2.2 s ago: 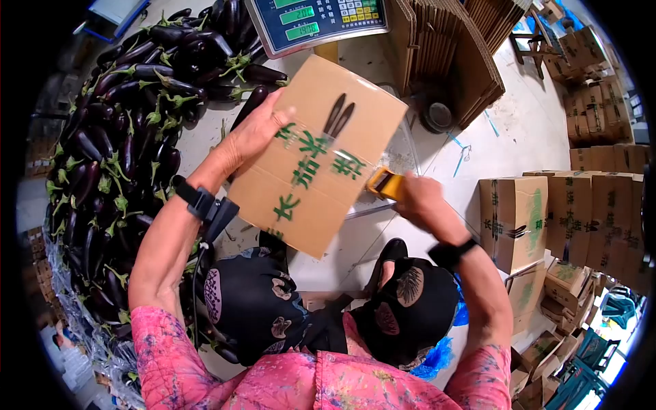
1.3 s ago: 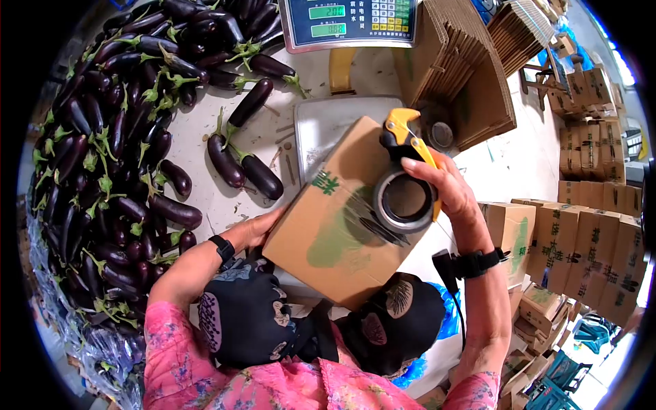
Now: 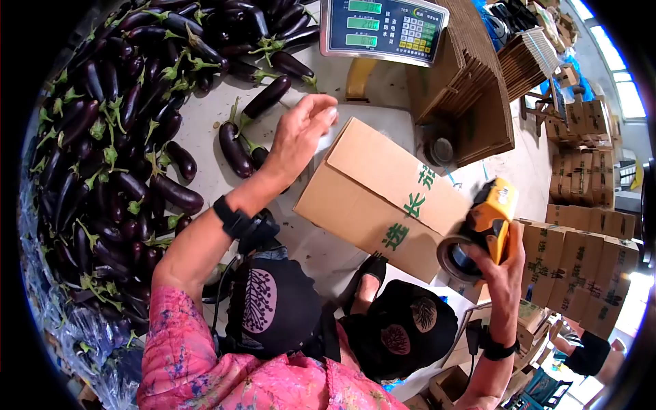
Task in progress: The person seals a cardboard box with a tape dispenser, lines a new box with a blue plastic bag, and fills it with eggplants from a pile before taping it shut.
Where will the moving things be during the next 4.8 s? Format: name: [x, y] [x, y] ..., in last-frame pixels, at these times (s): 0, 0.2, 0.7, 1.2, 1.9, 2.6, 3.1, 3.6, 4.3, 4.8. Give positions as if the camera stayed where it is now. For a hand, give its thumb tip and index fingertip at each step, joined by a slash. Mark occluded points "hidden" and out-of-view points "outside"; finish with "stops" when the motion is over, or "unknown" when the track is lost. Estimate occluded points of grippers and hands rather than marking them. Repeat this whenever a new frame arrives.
yellow tape dispenser: [484, 228] [434, 200] [427, 181] [420, 234] [422, 228] [426, 224] [421, 185] [394, 170] [382, 183] [376, 182]
left hand: [332, 108]/[335, 101] [364, 145]/[376, 150] [343, 141]/[345, 109] [400, 169]/[393, 149] [410, 164]/[404, 150] [381, 127]/[381, 112] [393, 133]/[394, 160] [361, 135]/[359, 136] [257, 119]/[263, 129] [297, 141]/[298, 143]
right hand: [471, 248]/[489, 220] [413, 236]/[449, 191] [405, 214]/[443, 183] [422, 241]/[418, 220] [419, 226]/[412, 223] [422, 243]/[420, 214] [404, 223]/[437, 186] [389, 207]/[419, 170] [385, 215]/[411, 183] [384, 208]/[401, 178]

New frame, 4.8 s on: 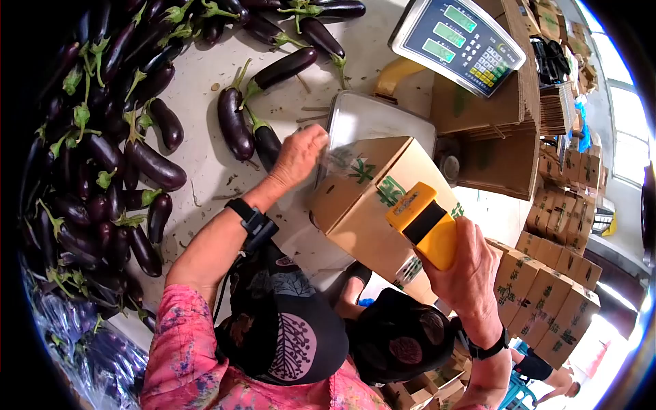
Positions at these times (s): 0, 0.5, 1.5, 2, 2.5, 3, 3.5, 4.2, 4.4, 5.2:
cardboard box with green printed tape: [384, 213] [384, 213] [384, 213] [390, 216] [390, 221] [380, 223] [382, 222] [411, 242] [406, 243] [405, 236]
yellow tape dispenser: [424, 223] [432, 230] [418, 218] [458, 272] [437, 270] [404, 266] [397, 259] [409, 282] stops
left hand: [326, 137]/[323, 138] [335, 167]/[336, 158] [425, 162]/[420, 130] [422, 161]/[418, 128] [424, 152]/[423, 125] [416, 144]/[418, 118] [417, 140]/[415, 114] [436, 227]/[460, 209] [459, 272]/[478, 251] [430, 134]/[414, 119]
right hand: [426, 251]/[453, 228] [425, 253]/[451, 221] [430, 254]/[458, 228] [469, 297]/[489, 283] [445, 289]/[464, 277] [412, 280]/[430, 273] [413, 287]/[423, 280] [423, 267]/[432, 255] [434, 252]/[414, 237] [473, 251]/[469, 230]

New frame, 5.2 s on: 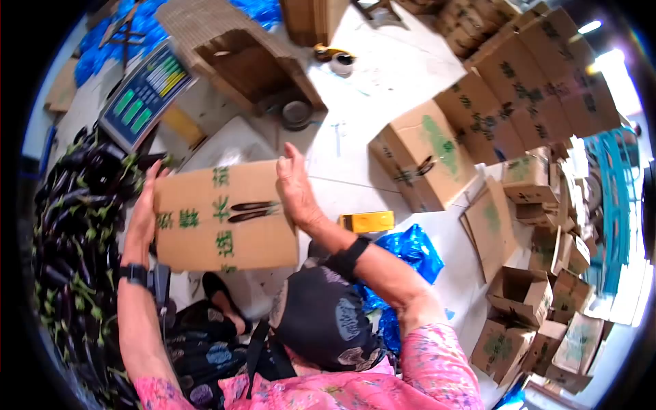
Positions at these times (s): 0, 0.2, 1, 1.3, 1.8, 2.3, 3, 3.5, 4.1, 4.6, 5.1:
cardboard box with green printed tape: [226, 217] [227, 219] [265, 207] [380, 155] [481, 143] [455, 147] stops
cardboard box marked 5+: hidden hidden hidden hidden hidden hidden [257, 41] [324, 81] [339, 16] [135, 288] [150, 266]
left hand: [148, 173]/[162, 164] [142, 181]/[168, 172] [189, 230]/[201, 229] [287, 111]/[305, 110] [446, 117]/[437, 86] [400, 92]/[397, 71] [272, 61]/[280, 45] [266, 93]/[268, 71] [200, 255]/[199, 238] [50, 225]/[72, 184] [86, 182]/[79, 151]
right hand: [281, 160]/[293, 144] [298, 157]/[296, 157] [337, 193]/[317, 204] [414, 195]/[387, 200] [467, 212]/[475, 208] [449, 220]/[461, 214] [288, 64]/[294, 52] [362, 113]/[365, 77] [468, 112]/[456, 95] [242, 345]/[239, 330] [186, 310]/[202, 289]

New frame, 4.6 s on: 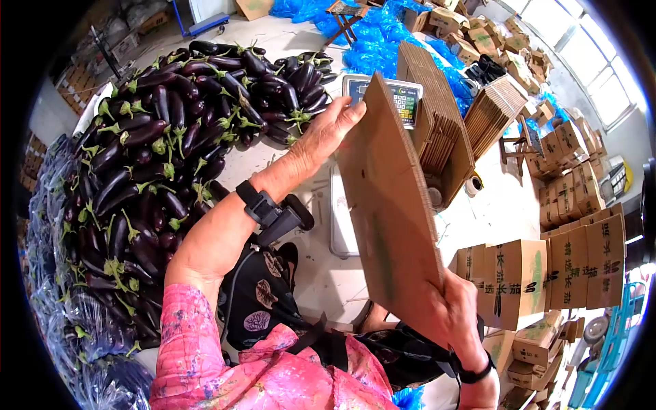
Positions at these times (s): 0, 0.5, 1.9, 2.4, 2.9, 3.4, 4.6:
cardboard box marked 5+: [392, 210] [390, 209] [384, 192] [378, 191] [374, 202] [369, 200] [381, 207]
left hand: [362, 106]/[353, 102] [382, 122]/[359, 88] [339, 179]/[349, 156] [341, 141]/[332, 134] [322, 147]/[321, 143] [299, 195]/[293, 207] [360, 157]/[358, 148]
right hand: [432, 286]/[431, 279] [427, 247]/[406, 248] [371, 216]/[368, 180] [432, 167]/[444, 154] [400, 227]/[415, 194] [391, 220]/[413, 176] [398, 211]/[400, 188]

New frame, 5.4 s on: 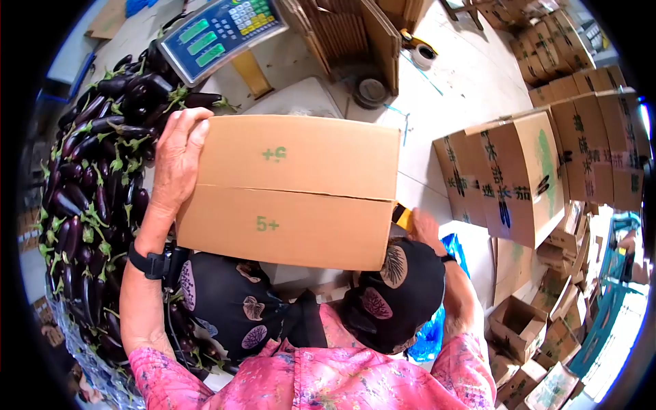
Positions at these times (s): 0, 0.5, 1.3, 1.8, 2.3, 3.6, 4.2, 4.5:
yellow tape dispenser: [405, 217] [486, 146] [360, 136] [332, 149] [346, 148] [207, 182] [208, 182] [214, 183]
left hand: [205, 122]/[207, 115] [194, 129]/[198, 120] [195, 159]/[202, 125] [221, 177]/[239, 174] [214, 190]/[219, 191] [125, 185]/[124, 190] [141, 180]/[142, 183] [169, 179]/[170, 182]
right hand: [412, 227]/[415, 215] [457, 192]/[480, 128] [352, 204]/[342, 162] [326, 191]/[314, 169] [329, 208]/[334, 150] [233, 238]/[209, 153] [227, 218]/[207, 158] [223, 213]/[206, 160]

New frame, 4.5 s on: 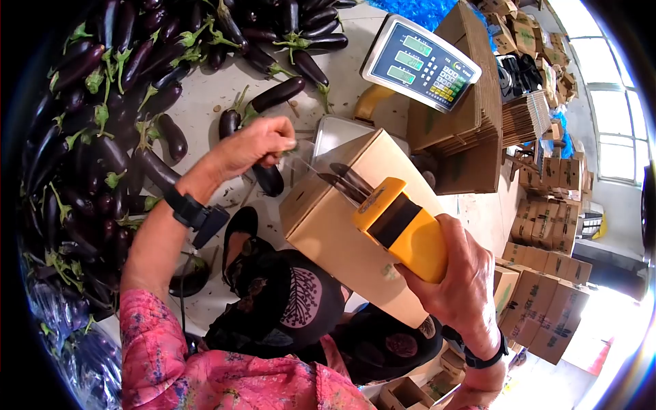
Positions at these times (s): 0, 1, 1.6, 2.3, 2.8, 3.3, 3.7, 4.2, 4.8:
yellow tape dispenser: [402, 229] [410, 233] [412, 231] [455, 301] [434, 296] [408, 290] [413, 291] [418, 293] [418, 293]
cardboard box marked 5+: [359, 225] [359, 225] [359, 225] [374, 225] [372, 232] [371, 232] [372, 232] [375, 221] [343, 202]
left hand: [293, 142]/[287, 144] [340, 161]/[349, 144] [358, 140]/[360, 136] [404, 161]/[401, 132] [409, 163]/[410, 133] [412, 162]/[410, 134] [412, 158]/[411, 131] [404, 148]/[394, 122] [401, 142]/[390, 119]
right hand: [408, 265]/[438, 226] [404, 264]/[431, 222] [412, 266]/[439, 227] [455, 325]/[477, 304] [429, 312]/[450, 292] [405, 306]/[422, 296] [412, 270]/[415, 262] [438, 261]/[441, 252] [423, 221]/[409, 216]

